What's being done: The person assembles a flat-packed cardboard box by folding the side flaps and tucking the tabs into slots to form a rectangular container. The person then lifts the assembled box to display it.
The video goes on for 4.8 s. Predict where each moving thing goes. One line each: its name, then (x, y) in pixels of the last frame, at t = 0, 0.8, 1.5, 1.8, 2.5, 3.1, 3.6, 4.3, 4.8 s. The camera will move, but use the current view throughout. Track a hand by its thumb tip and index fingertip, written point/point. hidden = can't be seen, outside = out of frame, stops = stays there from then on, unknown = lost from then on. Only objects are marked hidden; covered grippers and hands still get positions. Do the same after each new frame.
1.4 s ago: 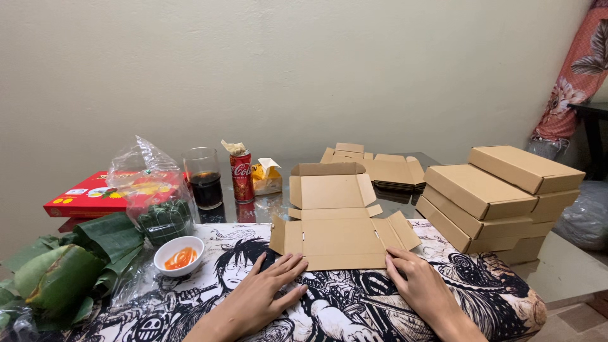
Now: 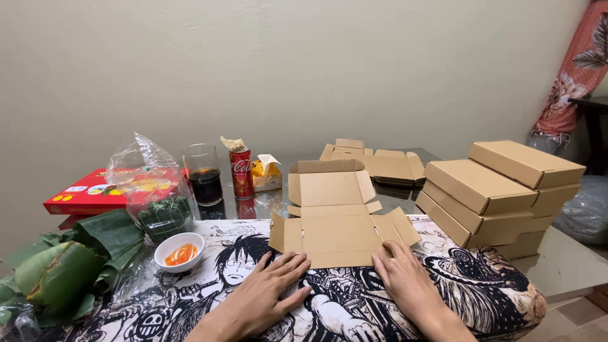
left hand: (310, 291)/(312, 260) (310, 289)/(312, 259) (313, 290)/(310, 264) (315, 294)/(315, 271) (315, 291)/(311, 260) (321, 295)/(315, 265) (322, 300)/(320, 265) stops
right hand: (373, 261)/(380, 259) (363, 269)/(359, 248) (353, 275)/(348, 257) (350, 278)/(342, 259) (346, 280)/(343, 255) (343, 285)/(336, 262) (341, 290)/(329, 264) (341, 288)/(329, 262) (344, 281)/(339, 257)

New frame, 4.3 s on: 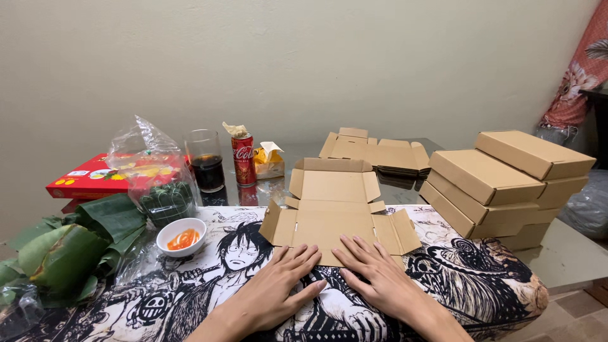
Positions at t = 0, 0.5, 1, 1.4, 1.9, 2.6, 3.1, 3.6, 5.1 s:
flat unfolded cardboard box blank: (333, 215) (331, 216) (331, 216) (329, 216) (329, 216) (327, 225) (327, 234) (323, 235) (320, 233)
left hand: (323, 287)/(322, 254) (325, 286)/(321, 255) (323, 286)/(327, 255) (330, 295)/(336, 264) (318, 278)/(330, 257) (317, 282)/(321, 252) (311, 282)/(312, 242) unknown
right hand: (343, 275)/(331, 250) (346, 268)/(341, 245) (355, 263)/(360, 244) (357, 258)/(377, 237) (360, 258)/(384, 230) (374, 250)/(395, 227) (376, 261)/(386, 229) (375, 253)/(389, 226) (371, 262)/(372, 234)

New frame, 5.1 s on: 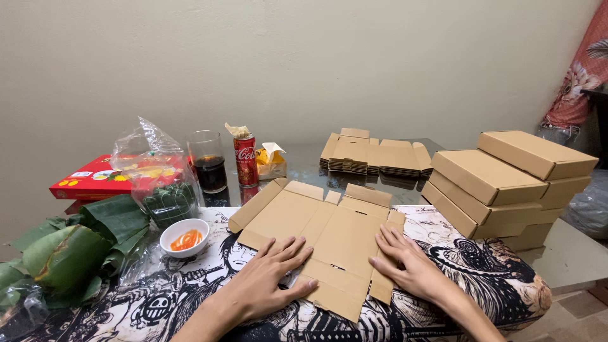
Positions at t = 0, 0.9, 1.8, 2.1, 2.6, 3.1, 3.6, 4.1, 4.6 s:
left hand: (318, 284)/(315, 244) (318, 289)/(319, 251) (318, 288)/(324, 258) (320, 288)/(326, 258) (325, 292)/(333, 260) (328, 297)/(337, 265) (329, 298)/(338, 259) (328, 297)/(336, 263) (321, 284)/(330, 260)
right hand: (373, 262)/(374, 234) (377, 274)/(374, 234) (379, 261)/(373, 244) (374, 262)/(367, 245) (367, 271)/(364, 241) (387, 258)/(380, 236) (376, 260)/(380, 234) (358, 267)/(364, 238) (358, 265)/(390, 245)

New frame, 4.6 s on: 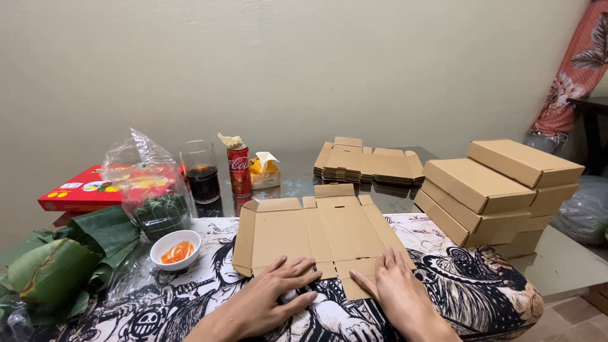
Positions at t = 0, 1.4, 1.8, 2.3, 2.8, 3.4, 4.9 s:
flat unfolded cardboard box blank: (317, 237) (317, 237) (319, 234) (322, 231) (322, 231) (340, 230) (344, 228)
left hand: (314, 297)/(323, 272) (316, 305)/(324, 274) (314, 298)/(322, 267) (313, 296)/(321, 264) (314, 296)/(319, 263) (305, 279)/(305, 255) (305, 289)/(307, 261)
right hand: (352, 276)/(383, 255) (346, 284)/(333, 260) (346, 283)/(332, 257) (346, 274)/(334, 257) (336, 281)/(328, 257) (342, 276)/(348, 252) (347, 277)/(346, 250)

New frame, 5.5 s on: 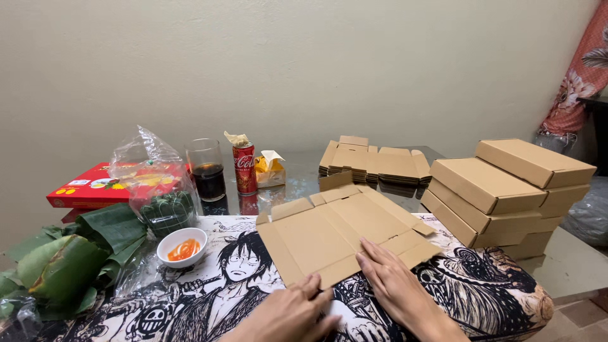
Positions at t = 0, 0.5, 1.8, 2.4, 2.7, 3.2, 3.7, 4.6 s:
flat unfolded cardboard box blank: (342, 230) (327, 237) (326, 248) (329, 245) stops
left hand: (341, 321)/(328, 293) (339, 297)/(343, 299) (246, 263)/(251, 273) (297, 276)/(296, 246) (299, 281)/(295, 248) (299, 281)/(296, 256) (294, 278)/(296, 253) (294, 279)/(296, 251)
right hand: (358, 263)/(359, 241) (352, 281)/(364, 248) (372, 276)/(364, 249) (378, 267)/(368, 247) (380, 269)/(368, 247) (381, 267)/(370, 249) (379, 273)/(368, 248) (380, 273)/(368, 247)

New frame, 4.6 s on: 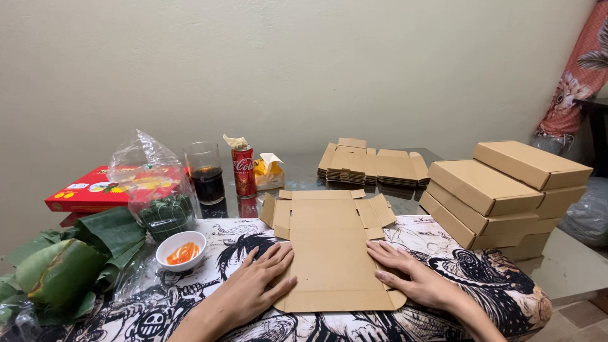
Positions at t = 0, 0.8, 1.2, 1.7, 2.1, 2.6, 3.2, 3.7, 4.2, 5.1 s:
left hand: (293, 281)/(295, 253) (294, 281)/(295, 252) (294, 279)/(295, 262) (293, 276)/(297, 256) (292, 274)/(297, 257) (292, 274)/(298, 257) (291, 276)/(297, 257) (296, 284)/(300, 258) (305, 294)/(299, 255) (295, 287)/(298, 258)

